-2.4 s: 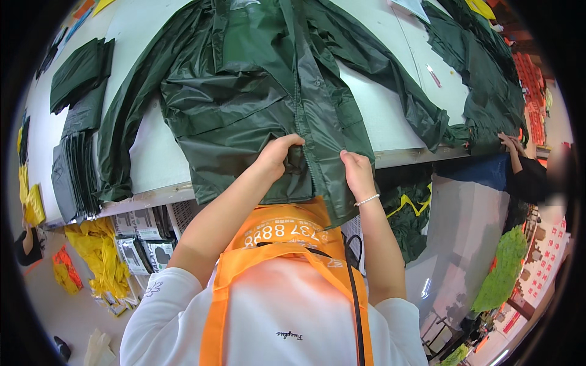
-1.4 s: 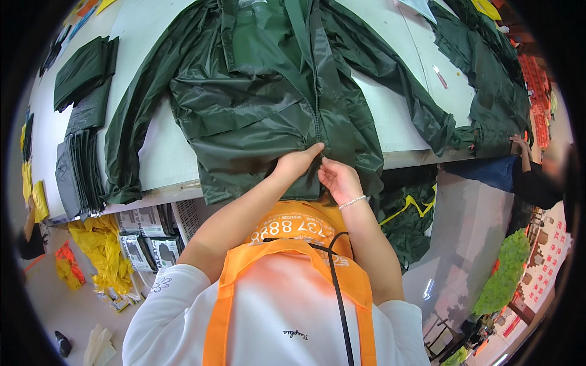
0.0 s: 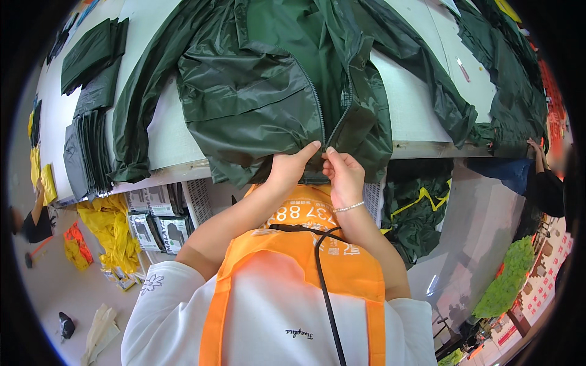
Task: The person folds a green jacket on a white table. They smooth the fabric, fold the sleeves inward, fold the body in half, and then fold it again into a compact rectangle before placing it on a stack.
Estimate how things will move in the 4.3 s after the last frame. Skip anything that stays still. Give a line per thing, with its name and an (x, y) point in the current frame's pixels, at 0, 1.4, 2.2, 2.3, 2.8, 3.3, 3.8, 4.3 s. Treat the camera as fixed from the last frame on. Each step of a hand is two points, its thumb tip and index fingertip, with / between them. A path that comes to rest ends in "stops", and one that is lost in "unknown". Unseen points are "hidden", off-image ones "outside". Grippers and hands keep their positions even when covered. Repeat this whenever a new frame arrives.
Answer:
dark green rain jacket: (284, 87) (277, 84) (271, 50) (271, 50) (275, 69) (272, 67) (264, 50) (265, 52)
left hand: (316, 142)/(311, 139) (313, 214)/(296, 193) (311, 122)/(306, 72) (313, 123)/(310, 71) (314, 171)/(316, 123) (257, 17)/(240, 22) (249, 2)/(258, 8) (206, 42)/(202, 42)
right hand: (329, 149)/(328, 157) outside (269, 12)/outside (270, 9)/outside (290, 33)/(286, 26) (266, 10)/(265, 6) (255, 8)/(261, 7) (265, 14)/(277, 6)

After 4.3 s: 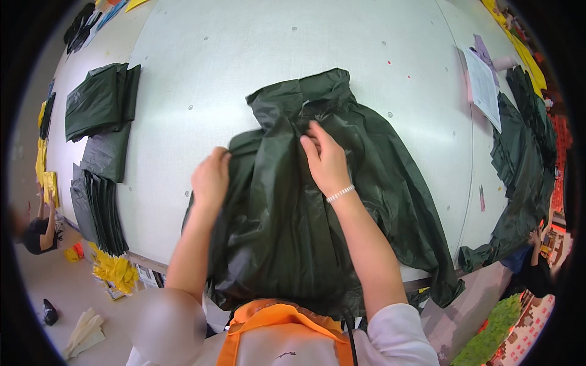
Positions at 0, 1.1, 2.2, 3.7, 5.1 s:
dark green rain jacket: (293, 197) (304, 191) (314, 161) (314, 182) (315, 216)
left hand: (229, 158)/(224, 152) (308, 150)/(303, 164) (292, 172)/(275, 148) (284, 280)/(290, 286) (283, 258)/(278, 247)
right hand: (301, 143)/(317, 128) (315, 167)/(316, 162) (350, 171)/(370, 152) (339, 263)/(349, 246) (347, 250)/(352, 251)

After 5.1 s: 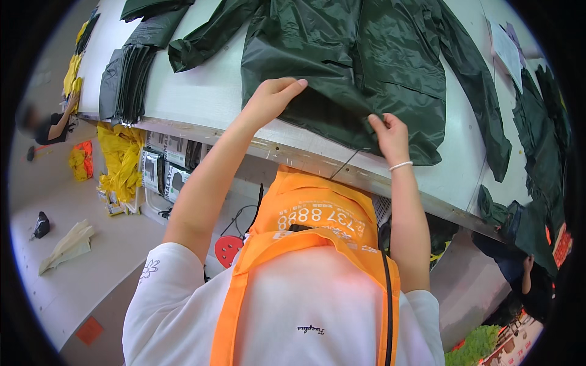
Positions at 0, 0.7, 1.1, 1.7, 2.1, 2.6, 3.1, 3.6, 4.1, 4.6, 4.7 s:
dark green rain jacket: (343, 59) (348, 61) (344, 55) (383, 67) (372, 89) (256, 246) (319, 278) (347, 96) (321, 77) (332, 83) (332, 83)
left hand: (307, 83)/(301, 89) (296, 167)/(291, 166) (222, 207)/(209, 200) (426, 9)/(403, 3) (269, 29)/outside (55, 298)/(66, 302) (147, 306)/(160, 298) (204, 171)/(171, 147) (196, 71)/(190, 66) outside outside
right hand: (370, 116)/(374, 124) (381, 107)/(381, 121) (460, 85)/(469, 78) (370, 151)/(356, 134) (422, 132)/(423, 122) (420, 201)/(433, 171) (496, 325)/(504, 320) outside (378, 91)/(390, 67) (448, 73)/(451, 69) (462, 75)/(467, 80)

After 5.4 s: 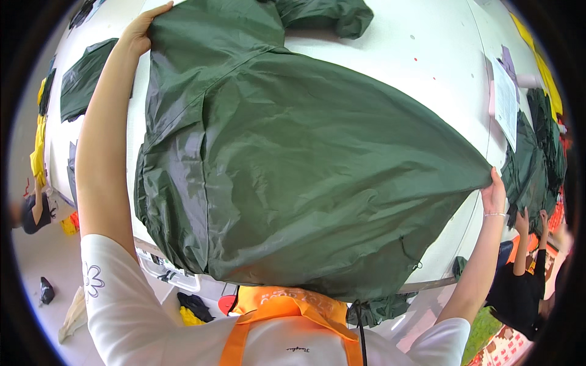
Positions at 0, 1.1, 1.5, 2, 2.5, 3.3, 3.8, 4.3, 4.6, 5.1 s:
dark green rain jacket: (293, 165) (302, 158) (319, 157) (306, 149) (296, 168) (306, 196) (300, 152) (294, 165) (301, 151) (304, 157)
left hand: (167, 6)/(170, 11) (193, 115)/(173, 97) (183, 141)/(166, 125) (165, 159)/(142, 147) (169, 247)/(176, 244) (163, 290)/(170, 280) (168, 203)/(163, 193) (172, 217)/(172, 218) stops
right hand: (495, 167)/(486, 162) (405, 140)/(429, 123) (431, 251)/(424, 252) (424, 250)/(435, 246) (442, 264)/(445, 265) (434, 281)/(435, 278) (461, 210)/(453, 202) (454, 226)/(454, 233) (429, 226)/(440, 222) (241, 258)/(242, 253)

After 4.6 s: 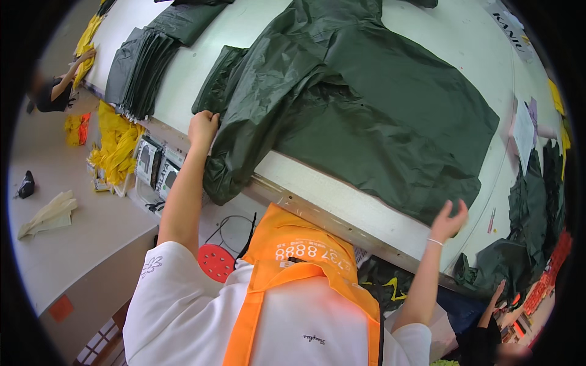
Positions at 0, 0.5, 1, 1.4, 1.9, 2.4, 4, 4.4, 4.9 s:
dark green rain jacket: (353, 110) (358, 111) (381, 117) (393, 122) (391, 124) hidden (376, 117) (373, 108) (366, 107)
left hand: (219, 114)/(213, 120) (219, 111)/(212, 117) (212, 110)/(213, 102) (356, 141)/(367, 110) unknown
right hand: (450, 201)/(460, 201) (278, 164)/(277, 163) (468, 183)/(482, 179) (449, 213)/(457, 216) (472, 216)/(466, 218) (484, 215)/(475, 216) (469, 221)/(477, 221) (456, 157)/(460, 139) (465, 107)/(468, 87)

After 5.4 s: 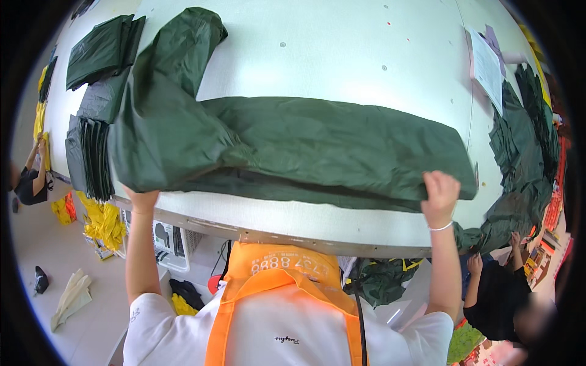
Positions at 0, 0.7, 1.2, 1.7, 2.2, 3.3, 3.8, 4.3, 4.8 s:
dark green rain jacket: (293, 151) (286, 170) (248, 173) (279, 178) (298, 178) (260, 175) (257, 178) (308, 171) (326, 165)
left hand: (154, 170)/(142, 155) (203, 196)/(196, 185) (208, 211)/(205, 192) (182, 201)/(181, 193) (183, 197)/(183, 189) (176, 141)/(170, 120) (153, 148)/(154, 145) (235, 159)/(209, 127) (337, 223)/(357, 174)
right hand: (430, 185)/(426, 169) (402, 217)/(405, 202) (215, 40)/(240, 35) (446, 224)/(451, 201) (418, 191)/(427, 183) (500, 311)/(503, 306) (522, 311)/(528, 310) (441, 161)/(445, 162) (437, 206)/(434, 211)

